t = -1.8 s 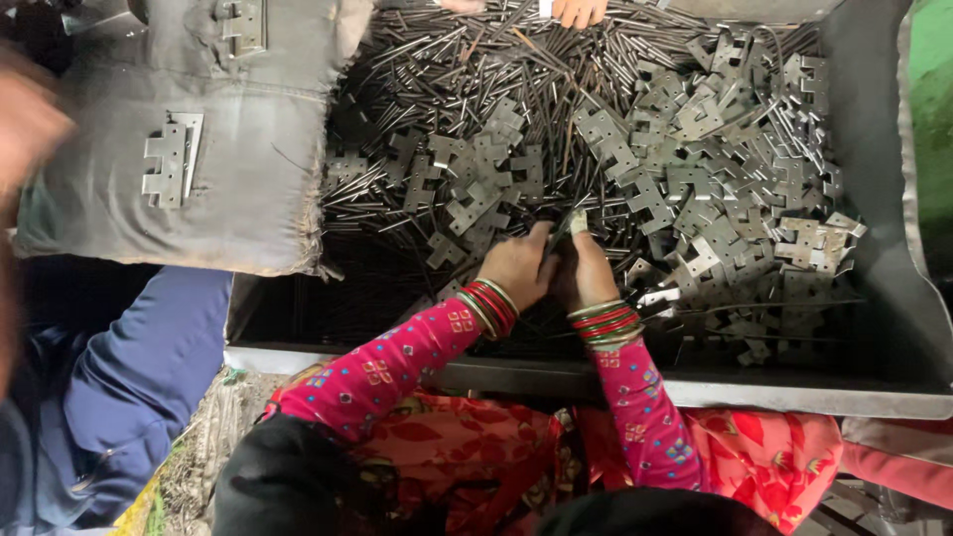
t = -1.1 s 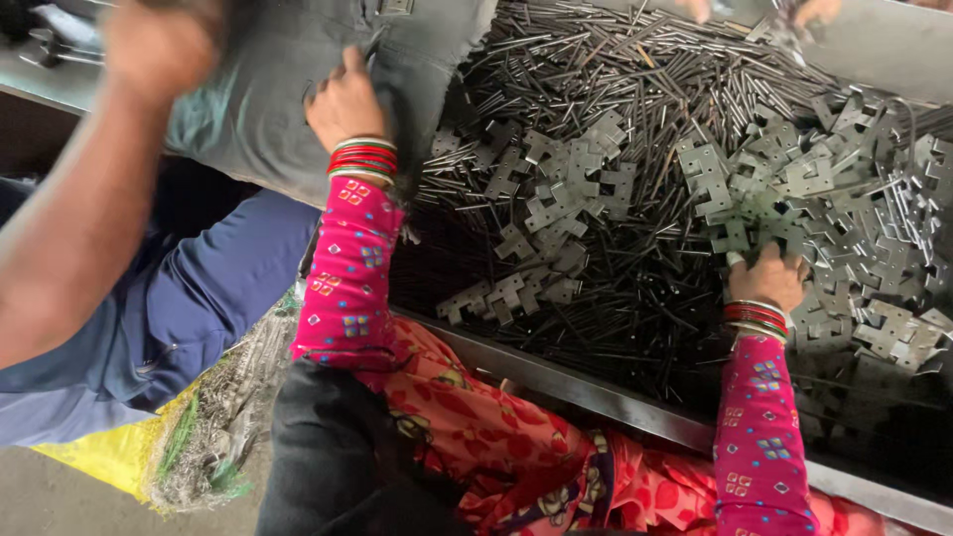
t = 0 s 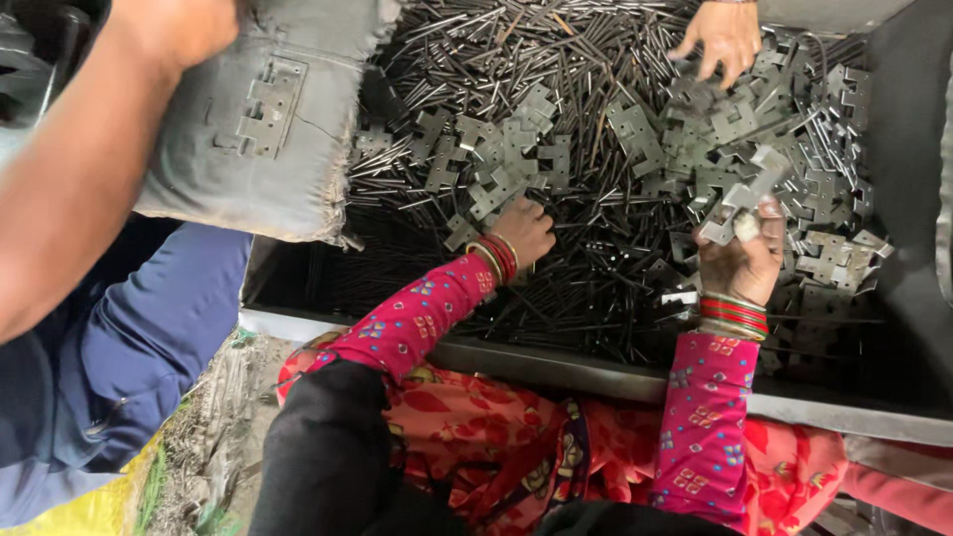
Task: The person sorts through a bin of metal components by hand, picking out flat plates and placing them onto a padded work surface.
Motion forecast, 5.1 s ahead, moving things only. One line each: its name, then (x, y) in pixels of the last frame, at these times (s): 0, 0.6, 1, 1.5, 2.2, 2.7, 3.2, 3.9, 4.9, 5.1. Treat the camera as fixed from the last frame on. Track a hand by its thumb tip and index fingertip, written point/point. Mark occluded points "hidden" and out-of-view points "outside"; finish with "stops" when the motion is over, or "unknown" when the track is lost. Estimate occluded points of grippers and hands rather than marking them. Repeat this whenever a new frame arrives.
notched metal hinge plate: hidden (552, 204) (553, 181) (589, 240) (580, 164) (418, 140) (268, 119) hidden hidden hidden
notched metal hinge plate: (744, 195) (743, 209) (743, 217) (601, 235) (586, 160) (428, 135) (279, 112) hidden hidden hidden
notched metal hinge plate: hidden hidden hidden hidden hidden hidden (713, 233) (617, 259) (618, 246) (611, 212)
left hand: (542, 242)/(540, 240) (552, 179)/(536, 170) (542, 193)/(538, 169) (599, 267)/(591, 227) (560, 191)/(574, 157) (359, 105)/(353, 76) (401, 110)/(377, 74) (557, 226)/(556, 223) (609, 262)/(594, 219) (582, 236)/(584, 200)
right hand: (742, 220)/(759, 198) (596, 251)/(588, 244) (701, 214)/(699, 211) (610, 227)/(596, 214) (743, 266)/(755, 267) (702, 251)/(715, 250) (725, 251)/(727, 260) (619, 262)/(626, 243) (629, 233)/(605, 226) (621, 257)/(626, 225)

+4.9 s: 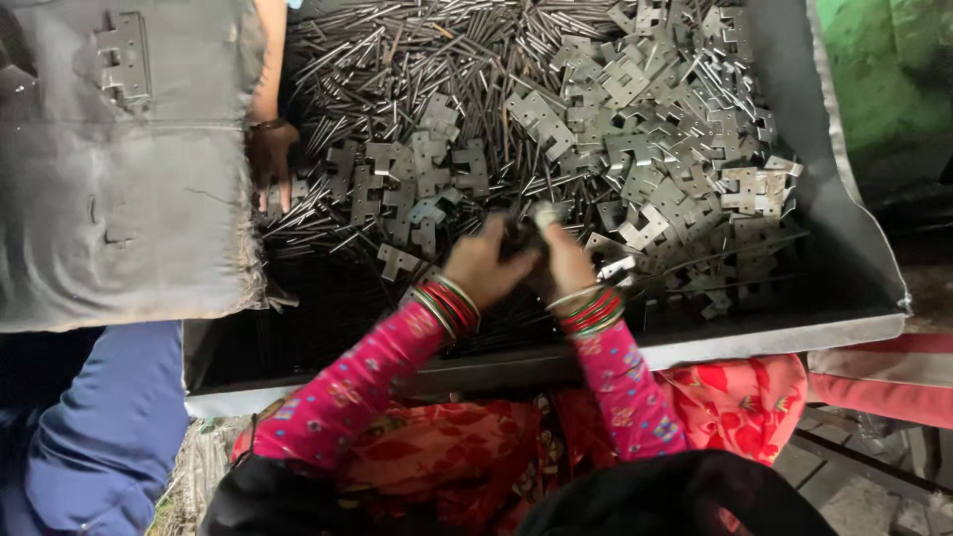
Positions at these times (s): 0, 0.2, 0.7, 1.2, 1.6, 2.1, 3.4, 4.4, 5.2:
notched metal hinge plate: (530, 231) (512, 202) (221, 121) (125, 197) (125, 197) hidden hidden hidden hidden
notched metal hinge plate: hidden hidden hidden (597, 203) (627, 214) (605, 214) (549, 239) (135, 222) hidden
notched metal hinge plate: hidden hidden hidden hidden hidden hidden (481, 209) (129, 229) hidden
left hand: (530, 247)/(505, 211) (500, 230)/(491, 196) (218, 164)/(208, 141) (310, 165)/(274, 139) (434, 261)/(434, 255) (466, 277)/(468, 259) (491, 224)/(478, 198) (214, 159)/(187, 158) (455, 246)/(444, 247)
right hand: (545, 214)/(522, 213) (543, 239)/(541, 207) (613, 226)/(619, 210) (606, 211)/(610, 206) (644, 208)/(645, 202) (582, 214)/(585, 194) (563, 226)/(550, 220) (637, 217)/(652, 212) (606, 214)/(595, 191)

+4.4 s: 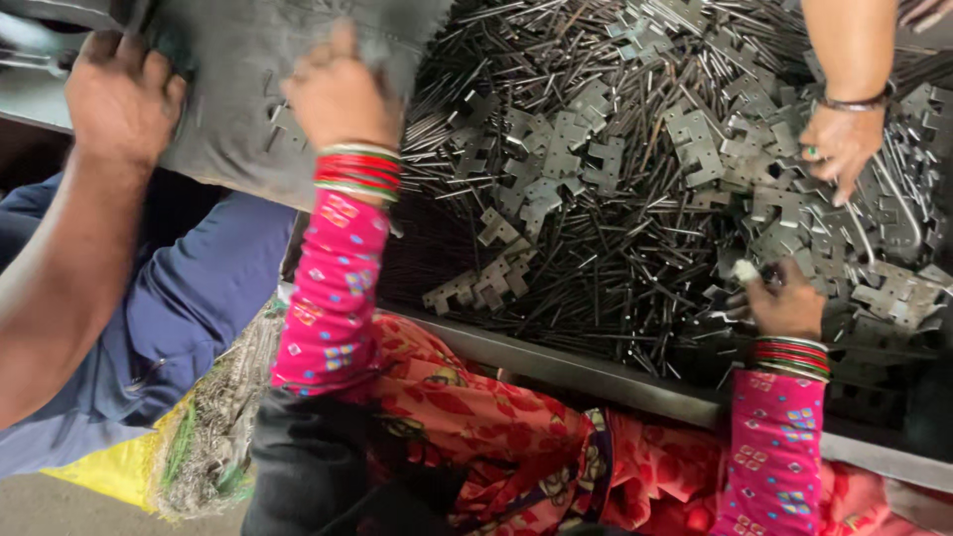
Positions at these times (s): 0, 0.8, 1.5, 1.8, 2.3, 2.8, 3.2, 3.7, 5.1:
notched metal hinge plate: hidden (771, 250) (742, 281) (666, 240) (394, 22) (309, 78) (309, 78) (309, 78) hidden
notched metal hinge plate: hidden hidden (623, 187) (661, 242) (391, 25) (302, 82) (302, 82) (302, 82) hidden
notched metal hinge plate: hidden hidden hidden hidden hidden hidden hidden (561, 200) (607, 211)
notched metal hinge plate: hidden hidden hidden hidden hidden hidden (726, 243) (772, 239) (667, 250)
left hand: (377, 71)/(355, 63) (553, 234)/(541, 231) (594, 171)/(597, 180) (624, 280)/(631, 233) (353, 74)/(355, 43) (458, 155)/(451, 150) (531, 237)/(527, 232) (575, 193)/(563, 180) (624, 228)/(612, 212)
right hand: (749, 273)/(768, 274) (742, 262)/(737, 234) (772, 259)/(748, 252) (643, 247)/(626, 232) (743, 238)/(774, 229) (739, 240)/(752, 235) (783, 241)/(735, 230) (783, 248)/(789, 239) (668, 243)/(649, 233)

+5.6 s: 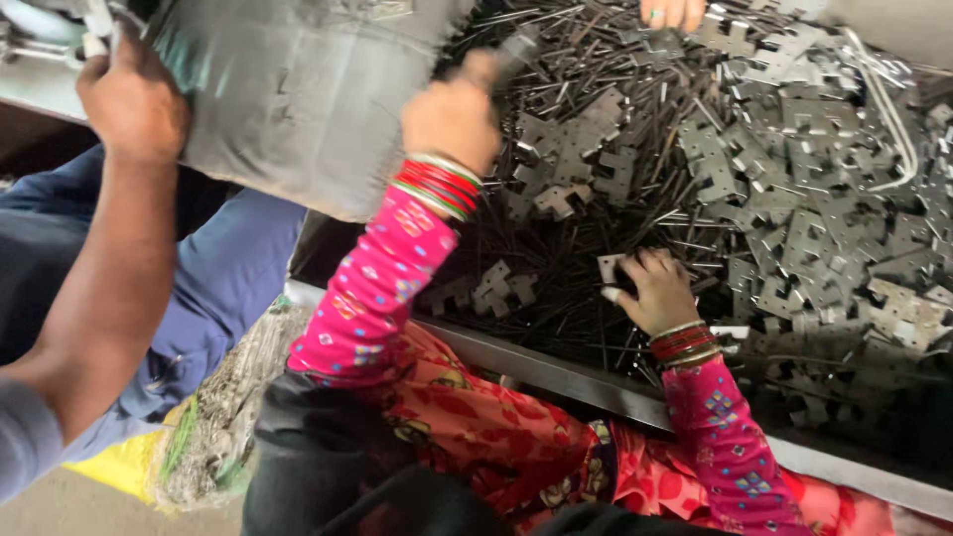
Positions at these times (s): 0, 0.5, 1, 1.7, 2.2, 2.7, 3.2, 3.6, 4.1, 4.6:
notched metal hinge plate: (509, 60) (322, 80) stops
notched metal hinge plate: (515, 54) (337, 72) stops
notched metal hinge plate: (621, 270) (627, 251) (760, 258) (644, 210) (659, 242) (488, 23) (334, 81) stops
notched metal hinge plate: (563, 198) (563, 198) (563, 176) (573, 137) (629, 244) (481, 31) (385, 68) (320, 93) stops
notched metal hinge plate: hidden hidden hidden hidden hidden hidden hidden (759, 242) (663, 264) (633, 233)
left hand: (474, 112)/(473, 81) (458, 101)/(448, 98) (567, 195)/(568, 189) (565, 136)/(558, 113) (630, 267)/(620, 228) (458, 84)/(456, 45) (314, 37)/outside (547, 185)/(546, 180) (532, 177)/(525, 169) (587, 167)/(585, 153)
right hand: (608, 293)/(622, 261) (621, 262)/(622, 253) (828, 241)/(756, 221) (619, 214)/(619, 210) (665, 230)/(631, 224) (709, 269)/(744, 264) (729, 271)/(755, 265) (804, 254)/(809, 254) (665, 237)/(652, 239) (620, 240)/(633, 224)

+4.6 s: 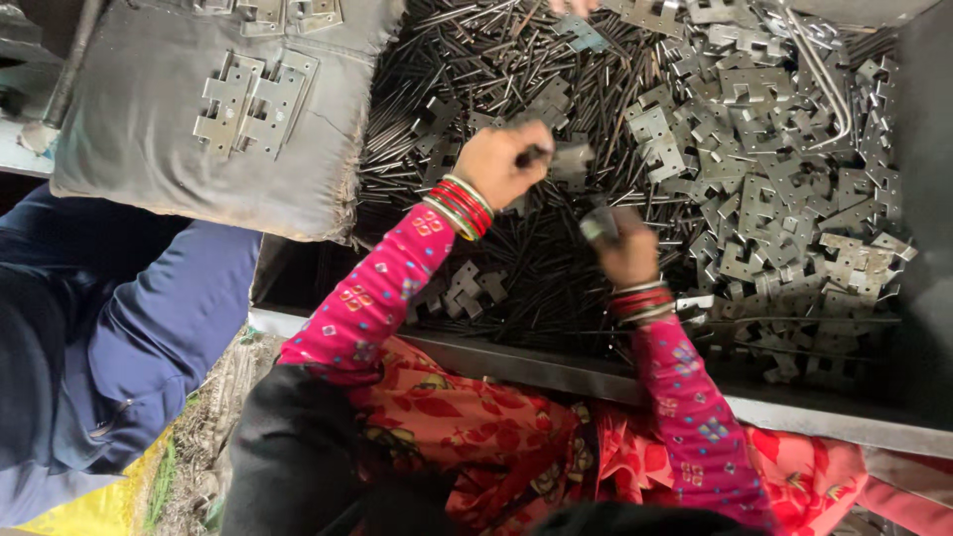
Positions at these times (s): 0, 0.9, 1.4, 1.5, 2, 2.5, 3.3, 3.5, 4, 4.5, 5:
notched metal hinge plate: (600, 223) (587, 207) (560, 173) (563, 175) (455, 90) (378, 99) (270, 112) (270, 112) (270, 112) hidden hidden
notched metal hinge plate: (557, 158) (574, 192) (553, 174) (558, 178) (451, 94) (372, 104) (262, 117) (262, 117) (262, 117) hidden hidden
notched metal hinge plate: hidden hidden hidden hidden hidden hidden hidden (528, 250) (554, 224) (539, 219) (360, 18)
notched metal hinge plate: hidden hidden hidden hidden hidden (574, 272) (626, 244) (723, 239) (573, 223) (547, 217) (366, 14)
left hand: (546, 163)/(543, 149) (556, 205)/(562, 179) (528, 187)/(539, 162) (536, 192)/(548, 164) (430, 128)/(438, 99) (327, 74)/(288, 57) (507, 271)/(509, 259) (531, 248)/(529, 237) (565, 239)/(547, 209) (540, 216)/(542, 182) (355, 84)/(352, 55)
right hand: (588, 231)/(599, 215) (608, 231)/(611, 205) (703, 252)/(729, 249) (708, 242)/(720, 237) (590, 258)/(607, 251) (570, 290)/(585, 274) (615, 250)/(621, 246) (690, 224)/(694, 222) (581, 226)/(562, 227) (724, 259)/(751, 238) (753, 232)/(764, 236)

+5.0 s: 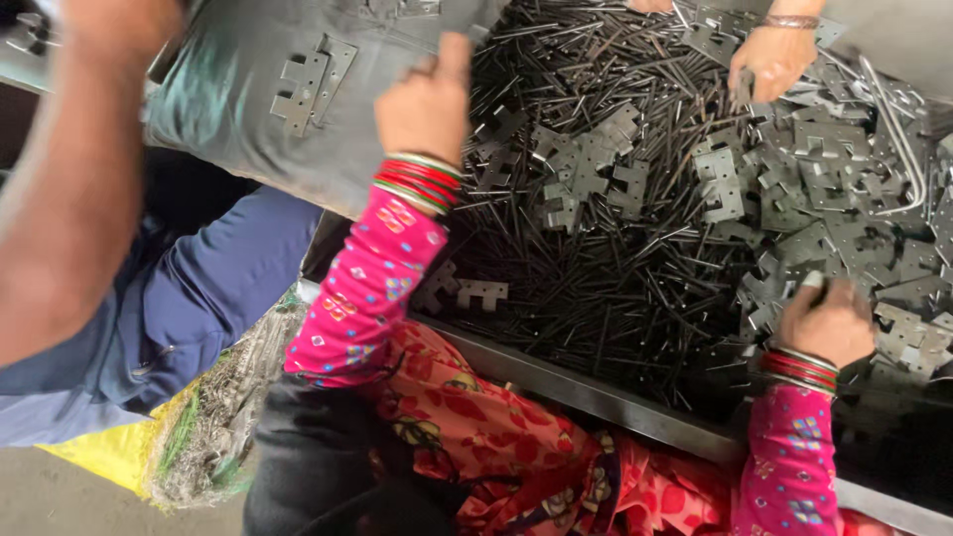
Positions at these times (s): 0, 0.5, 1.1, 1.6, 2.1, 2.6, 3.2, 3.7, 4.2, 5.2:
notched metal hinge plate: (462, 18) (369, 95) (369, 95) (369, 95) hidden hidden hidden hidden hidden hidden
notched metal hinge plate: (468, 15) (379, 90) (379, 90) (379, 90) hidden hidden hidden hidden hidden hidden
notched metal hinge plate: (481, 293) (481, 293) (525, 254) (565, 217) (600, 228) (557, 116) (364, 112) hidden hidden hidden
notched metal hinge plate: hidden hidden (646, 257) (622, 262) (658, 263) (565, 114) (374, 106) hidden hidden hidden
notched metal hinge plate: hidden hidden hidden hidden hidden hidden (437, 288) (475, 266) (511, 247) (617, 230)
notched metal hinge plate: hidden hidden hidden hidden hidden hidden hidden (753, 353) (845, 343) (707, 305)
left hand: (442, 79)/(447, 51) (501, 131)/(487, 100) (519, 284)/(521, 271) (537, 207)/(556, 183) (616, 255)/(618, 226) (523, 154)/(531, 125) (460, 124)/(443, 67) (455, 285)/(463, 269) (511, 223)/(516, 218) (612, 246)/(612, 222)
right hand: (809, 294)/(820, 301) (826, 289)/(833, 271) (627, 263)/(631, 252) (599, 276)/(608, 264) (667, 262)/(638, 250) (710, 316)/(735, 297) (757, 361)/(767, 342) (774, 335)/(787, 334) (930, 334)/(867, 305) (716, 296)/(704, 280)

